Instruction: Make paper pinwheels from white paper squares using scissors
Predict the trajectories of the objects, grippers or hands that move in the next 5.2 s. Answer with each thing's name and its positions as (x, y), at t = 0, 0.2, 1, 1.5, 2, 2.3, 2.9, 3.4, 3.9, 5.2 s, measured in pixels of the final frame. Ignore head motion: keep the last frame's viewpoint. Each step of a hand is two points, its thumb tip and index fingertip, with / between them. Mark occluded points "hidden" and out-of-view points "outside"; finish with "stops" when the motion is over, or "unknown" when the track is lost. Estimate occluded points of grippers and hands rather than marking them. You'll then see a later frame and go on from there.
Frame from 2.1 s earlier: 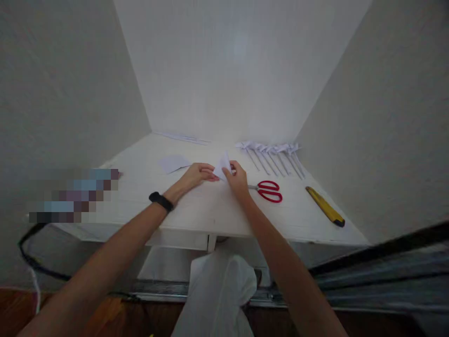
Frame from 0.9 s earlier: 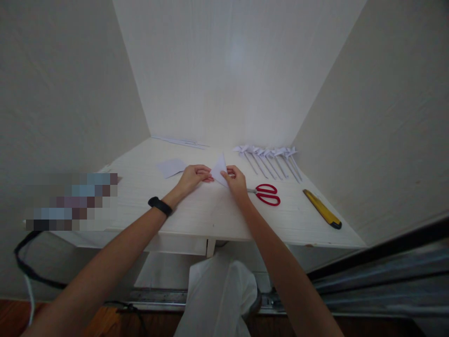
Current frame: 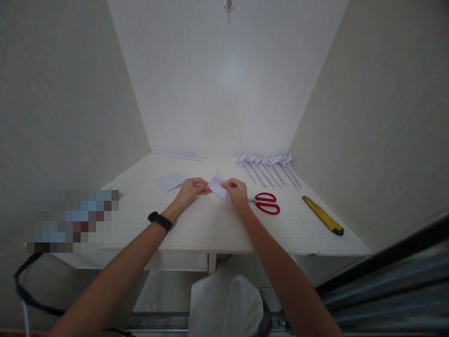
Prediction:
folded white paper square: (217, 184) (218, 184) (217, 182) (214, 179) (213, 176) (210, 173) (209, 177) (217, 185) stops
left hand: (210, 184)/(211, 182) (209, 182)/(210, 180) (205, 179)/(206, 175) (204, 177)/(204, 174) (201, 175)/(200, 173) (199, 176)/(198, 173) (199, 174)/(200, 175) (206, 179)/(207, 179) stops

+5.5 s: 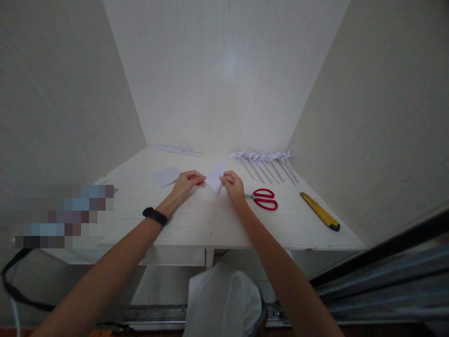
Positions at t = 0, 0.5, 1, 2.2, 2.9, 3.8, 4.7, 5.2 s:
folded white paper square: (215, 179) (216, 177) (215, 177) (212, 173) (209, 169) (210, 168) (212, 181) (214, 183)

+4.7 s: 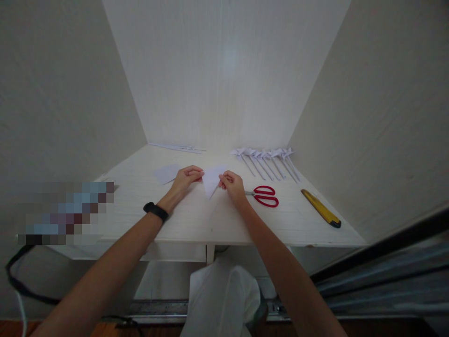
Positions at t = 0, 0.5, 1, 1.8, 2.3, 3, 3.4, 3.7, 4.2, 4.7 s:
folded white paper square: (212, 179) (214, 181) (214, 177) (213, 171) (215, 171) (215, 172) (214, 172) (213, 171) (220, 166) (222, 165)
left hand: (202, 170)/(203, 169) (206, 174)/(208, 173) (212, 185)/(214, 187) (211, 181)/(211, 181) (211, 181)/(211, 181) (210, 182)/(210, 181) (212, 182)/(212, 182) (211, 182)/(212, 181) (209, 178)/(210, 177) (207, 176)/(209, 175)
right hand: (217, 175)/(216, 174) (220, 173)/(219, 173) (221, 171)/(220, 169) (215, 175)/(216, 174) (225, 169)/(225, 168) (231, 168)/(231, 166) (213, 178)/(212, 176) (212, 179)/(211, 177) (218, 174)/(218, 172) unknown

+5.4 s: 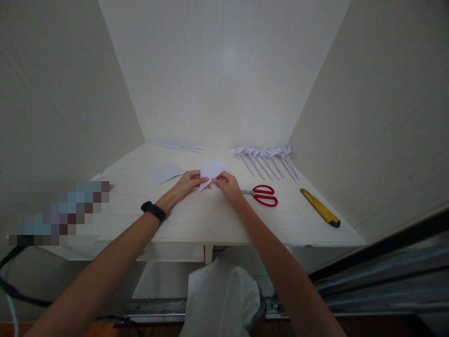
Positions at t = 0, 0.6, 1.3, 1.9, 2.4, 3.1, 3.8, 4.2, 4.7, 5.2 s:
folded white paper square: (211, 171) (210, 173) (213, 175) (213, 182) (213, 179) (209, 176) (207, 174) (205, 177) stops
left hand: (209, 176)/(212, 177) (207, 174)/(210, 172) (204, 171)/(206, 170) (205, 171)/(208, 172) (205, 172)/(207, 171) (205, 171)/(207, 170) (203, 170)/(205, 169) (202, 169)/(204, 167) stops

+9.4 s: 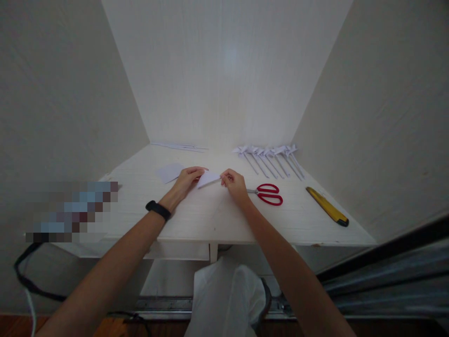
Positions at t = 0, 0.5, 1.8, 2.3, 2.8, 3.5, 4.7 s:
folded white paper square: (208, 178) (209, 178) (211, 182) (213, 184) (216, 190) (211, 182) (214, 179)
left hand: (205, 171)/(207, 169) (207, 174)/(208, 173) (215, 182)/(214, 184) (216, 186)/(214, 188) (218, 190)/(214, 193) (213, 178)/(213, 179) (211, 177)/(211, 180)

